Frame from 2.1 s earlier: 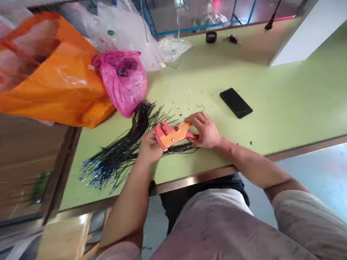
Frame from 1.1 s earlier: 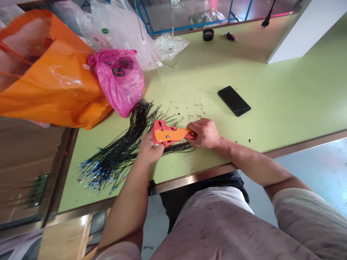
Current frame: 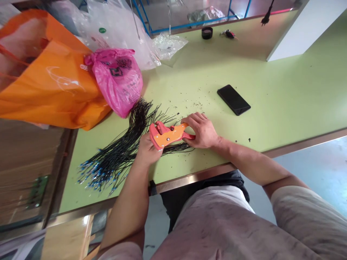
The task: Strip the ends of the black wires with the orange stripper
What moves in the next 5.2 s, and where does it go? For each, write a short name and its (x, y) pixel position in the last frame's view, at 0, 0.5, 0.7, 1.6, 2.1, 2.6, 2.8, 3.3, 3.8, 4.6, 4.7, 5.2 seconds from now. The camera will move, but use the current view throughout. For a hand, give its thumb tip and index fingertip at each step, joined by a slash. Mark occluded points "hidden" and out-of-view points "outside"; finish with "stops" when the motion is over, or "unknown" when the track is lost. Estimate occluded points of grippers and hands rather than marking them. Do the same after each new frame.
orange wire stripper: (169, 135) (170, 131) (184, 112) (190, 104) (181, 119) (172, 172) (173, 179) (173, 181) (174, 178) (187, 113) (186, 115) (185, 118)
small bunch of black wires: (135, 153) (136, 154) (137, 152) (140, 155) (138, 155) (137, 156) (153, 156) (160, 155) (168, 152) stops
small bunch of black wires: hidden hidden hidden hidden hidden hidden hidden hidden hidden hidden (163, 133) (162, 143)
left hand: (174, 140)/(171, 137) (175, 136)/(172, 137) (171, 132)/(174, 133) (179, 144)/(178, 144) (176, 138)/(175, 140) (173, 128)/(170, 130) (169, 127)/(166, 126) (172, 139)/(168, 131) (159, 125)/(152, 120) (170, 137)/(168, 128) (168, 136)/(167, 130) (170, 146)/(170, 146)
right hand: (182, 136)/(180, 124) (184, 134)/(190, 134) (183, 127)/(193, 127) (186, 120)/(194, 119) (184, 133)/(191, 129) (184, 159)/(175, 154) (185, 167)/(176, 162) (185, 169)/(177, 164) (188, 166)/(175, 161) (190, 132)/(188, 126) (189, 133)/(188, 127) (189, 136)/(188, 128)

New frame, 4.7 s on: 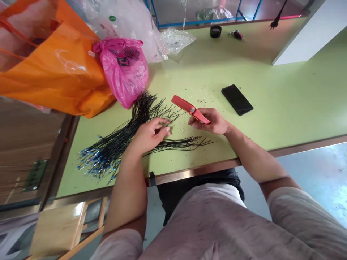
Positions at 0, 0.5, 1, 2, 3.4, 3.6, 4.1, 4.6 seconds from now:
orange wire stripper: (191, 110) (189, 113) (189, 112) (187, 110) (181, 119) (181, 119) (179, 122) (179, 122)
small bunch of black wires: (165, 126) (164, 136) (164, 136) (167, 134) (166, 131) stops
left hand: (171, 130)/(170, 124) (172, 140)/(171, 140) (170, 138)/(169, 139) (174, 136)/(170, 137) (180, 133)/(175, 131) (181, 133)/(175, 131) (184, 133)/(181, 131) (183, 132)/(180, 129)
right hand: (192, 127)/(191, 122) (191, 131)/(191, 124) (192, 130)/(192, 123) (189, 126)/(193, 123) (189, 131)/(190, 128) (189, 130)/(190, 128) (190, 133)/(189, 129) (190, 133)/(187, 128)

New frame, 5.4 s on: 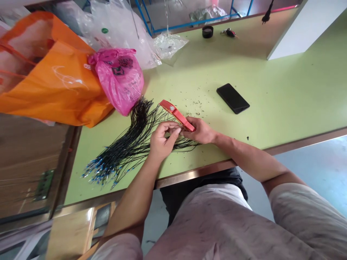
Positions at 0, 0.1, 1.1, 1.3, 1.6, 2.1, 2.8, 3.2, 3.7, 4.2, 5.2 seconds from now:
orange wire stripper: (177, 115) (177, 114) (185, 106) (184, 107) (185, 107) (181, 114) (182, 115) (182, 115) (182, 115) (176, 120) (180, 116)
left hand: (180, 129)/(176, 125) (179, 129)/(177, 125) (178, 132)/(175, 130) (174, 128)/(174, 129) (180, 133)/(177, 130) (183, 135)/(181, 134) (177, 131)/(175, 134) (178, 132)/(175, 135) (179, 135)/(176, 135) (180, 134)/(178, 135) (182, 136)/(181, 138)
right hand: (180, 135)/(183, 130) (180, 135)/(182, 129) (182, 130)/(185, 122) (182, 131)/(185, 123) (182, 131)/(186, 124) (184, 131)/(184, 125) (182, 131)/(185, 124) (179, 138)/(186, 124) (185, 131)/(185, 124) stops

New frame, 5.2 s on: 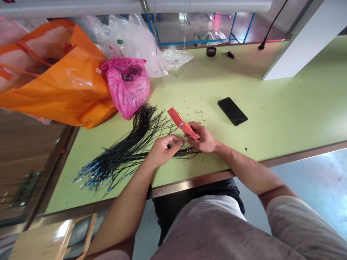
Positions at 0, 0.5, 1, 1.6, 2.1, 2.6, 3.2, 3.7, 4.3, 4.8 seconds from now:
orange wire stripper: (183, 124) (183, 127) (191, 116) (179, 133) (177, 137) (175, 139) (175, 140) (176, 139) (173, 136) (172, 138)
small bunch of black wires: (171, 144) (172, 143) (167, 140) (162, 140) (160, 143) (159, 144) (158, 144) stops
left hand: (183, 144)/(182, 145) (184, 144)/(183, 145) (181, 139)/(179, 139) (178, 138)/(175, 136) (181, 140)/(175, 138) unknown
right hand: (185, 141)/(186, 134) (186, 143)/(186, 136) (188, 132)/(192, 127) (189, 140)/(185, 130) (188, 141)/(184, 131) (189, 140)/(185, 130) (189, 141)/(186, 134) (188, 139)/(187, 131) (180, 142)/(183, 125) (180, 143)/(183, 128)

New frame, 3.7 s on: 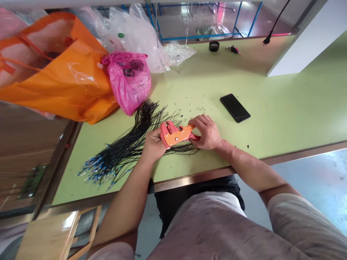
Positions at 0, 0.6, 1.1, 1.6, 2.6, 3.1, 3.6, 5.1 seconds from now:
right hand: (189, 135)/(188, 128) (181, 139)/(184, 121) (181, 139)/(185, 124) (182, 137)/(186, 127) (183, 139)/(189, 134) (182, 138)/(185, 124) (182, 139)/(184, 125) (182, 136)/(186, 124)

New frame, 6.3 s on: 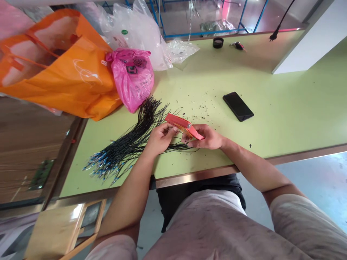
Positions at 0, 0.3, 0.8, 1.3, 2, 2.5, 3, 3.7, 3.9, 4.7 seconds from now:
orange wire stripper: (183, 126) (184, 126) (184, 127) (187, 123) (197, 107) (193, 113) (198, 109) (208, 122) stops
small bunch of black wires: (166, 131) (164, 131) (166, 141) (176, 139) (167, 132) (169, 133) (168, 133) (171, 135) stops
left hand: (180, 129)/(177, 131) (174, 130)/(170, 128) (162, 125)/(159, 120) (188, 141)/(188, 135) (180, 129)/(179, 127) (182, 131)/(181, 132) (180, 131)/(180, 131) (185, 133)/(182, 134) stops
right hand: (188, 146)/(185, 140) (188, 147)/(185, 140) (190, 148)/(186, 141) (191, 144)/(188, 137) (193, 127)/(193, 122) (190, 134)/(188, 128) (196, 123)/(200, 117) (187, 137)/(181, 132) (187, 135)/(185, 136) (185, 137)/(185, 133)

